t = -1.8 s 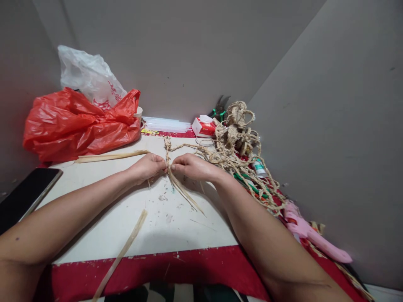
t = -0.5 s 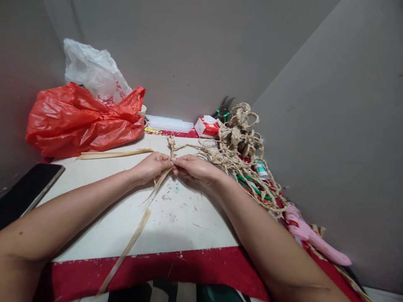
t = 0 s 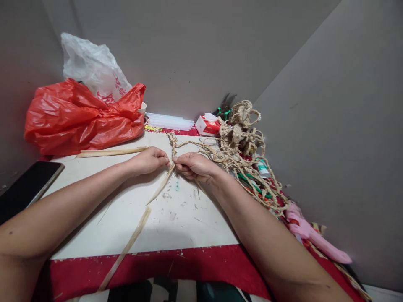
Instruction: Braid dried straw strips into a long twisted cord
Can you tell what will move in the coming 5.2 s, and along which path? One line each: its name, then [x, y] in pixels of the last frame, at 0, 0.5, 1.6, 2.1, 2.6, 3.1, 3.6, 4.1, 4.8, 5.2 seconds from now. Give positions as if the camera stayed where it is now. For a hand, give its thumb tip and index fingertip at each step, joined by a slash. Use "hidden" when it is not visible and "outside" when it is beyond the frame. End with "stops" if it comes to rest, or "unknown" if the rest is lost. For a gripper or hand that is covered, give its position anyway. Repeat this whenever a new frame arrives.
long thin straw strip: [127, 248] [127, 248] [160, 202] [174, 195] [191, 181] [194, 178] [195, 178] [195, 178] [196, 178] [195, 186]
left hand: [169, 162]/[169, 168] [174, 178]/[172, 179] [171, 158]/[164, 160] [171, 161]/[168, 167] [173, 161]/[175, 160] [174, 161]/[175, 166] [174, 160]/[171, 164] [173, 163]/[168, 167] [175, 160]/[173, 166] [174, 162]/[173, 167]
right hand: [171, 161]/[181, 167] [169, 163]/[181, 166] [171, 157]/[173, 163] [168, 158]/[179, 165] [174, 158]/[178, 165] [174, 159]/[179, 165] [174, 159]/[174, 165] [174, 161]/[177, 166] [175, 159]/[174, 166] [176, 163]/[175, 169]

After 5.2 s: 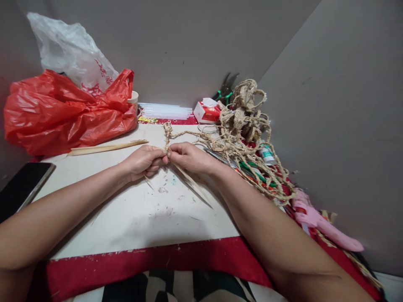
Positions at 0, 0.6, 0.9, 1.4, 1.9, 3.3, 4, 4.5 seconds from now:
long thin straw strip: [190, 180] [181, 173] [170, 177] [151, 183] [151, 182] hidden hidden hidden
left hand: [167, 155]/[166, 161] [167, 159]/[167, 165] [167, 159]/[157, 164] [168, 156]/[165, 162] [169, 156]/[167, 164] [176, 188]/[171, 189] [165, 157]/[161, 164] [166, 160]/[159, 163]
right hand: [169, 157]/[168, 163] [176, 157]/[178, 165] [169, 164]/[172, 174] [161, 171]/[172, 181] [161, 153]/[169, 165] [162, 156]/[165, 160] [161, 163]/[167, 166] [165, 164]/[170, 169]

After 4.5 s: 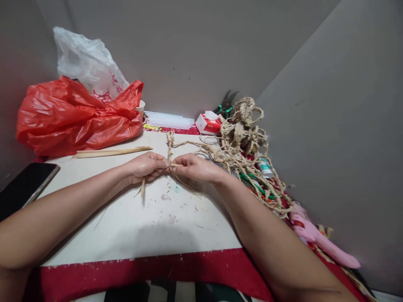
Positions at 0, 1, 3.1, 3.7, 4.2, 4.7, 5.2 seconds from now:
braided straw cord: [169, 149] [170, 152] [169, 147] [174, 152] [178, 158] [174, 162] [175, 150]
wide dried straw husk: [113, 153] [113, 153] [167, 175] [179, 185] [178, 181] [181, 187] [169, 191]
left hand: [173, 167]/[165, 170] [171, 165]/[166, 168] [174, 168]/[169, 170] [177, 167]/[165, 170] [181, 165]/[168, 169] [175, 166]/[167, 172] [173, 165]/[165, 170]
right hand: [171, 171]/[176, 176] [167, 182]/[169, 190] [182, 160]/[183, 160] [192, 154]/[187, 161] [189, 151]/[190, 156] [187, 162]/[186, 159] [191, 165]/[191, 159]

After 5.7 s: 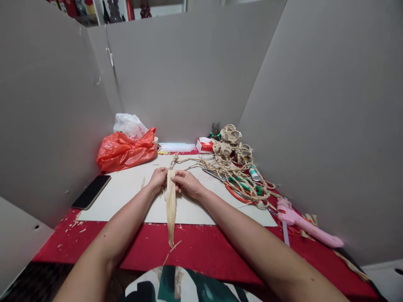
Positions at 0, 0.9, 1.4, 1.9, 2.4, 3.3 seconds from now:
wide dried straw husk: [171, 204] [189, 204] [192, 205] [184, 213] [171, 218] [196, 198]
right hand: [170, 179]/[171, 180] [175, 177]/[181, 177] [177, 177]/[180, 177] [172, 183]/[176, 186] [174, 184]/[177, 188] [189, 164]/[187, 165]

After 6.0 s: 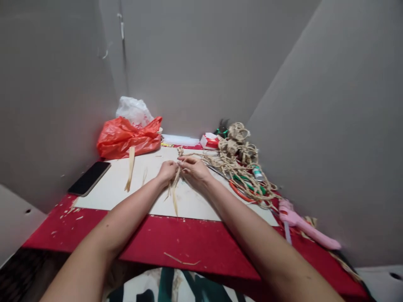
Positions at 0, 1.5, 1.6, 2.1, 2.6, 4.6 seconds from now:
narrow split straw strip: [174, 191] [169, 201] [170, 200] [173, 201] [173, 198] [193, 193]
pink hot glue gun: [302, 224] [302, 224] [302, 224] [302, 224] [302, 224] [294, 207]
left hand: [183, 162]/[179, 166] [174, 161]/[174, 165] [174, 162]/[175, 165] [176, 162]/[175, 164] [176, 160]/[176, 163] [181, 161]/[180, 161]
right hand: [179, 164]/[181, 159] [175, 171]/[178, 168] [175, 171]/[177, 168] [176, 170]/[178, 169] [176, 169]/[180, 167] [295, 207]/[285, 203]

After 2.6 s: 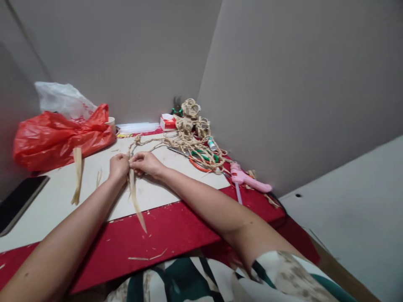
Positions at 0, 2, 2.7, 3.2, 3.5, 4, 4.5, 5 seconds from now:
narrow split straw strip: [134, 198] [155, 185] [155, 186] [156, 186] [156, 187] [157, 190] stops
pink hot glue gun: [247, 180] [235, 171] [255, 169] [272, 164] [259, 165] [241, 166] [235, 173] [227, 182]
right hand: [130, 166]/[134, 162] [236, 171]/[230, 169] [252, 175]/[251, 161] [274, 172]/[265, 163] [260, 171]/[252, 162] [240, 172]/[238, 161] [237, 178]/[235, 168] [213, 162]/[209, 158]

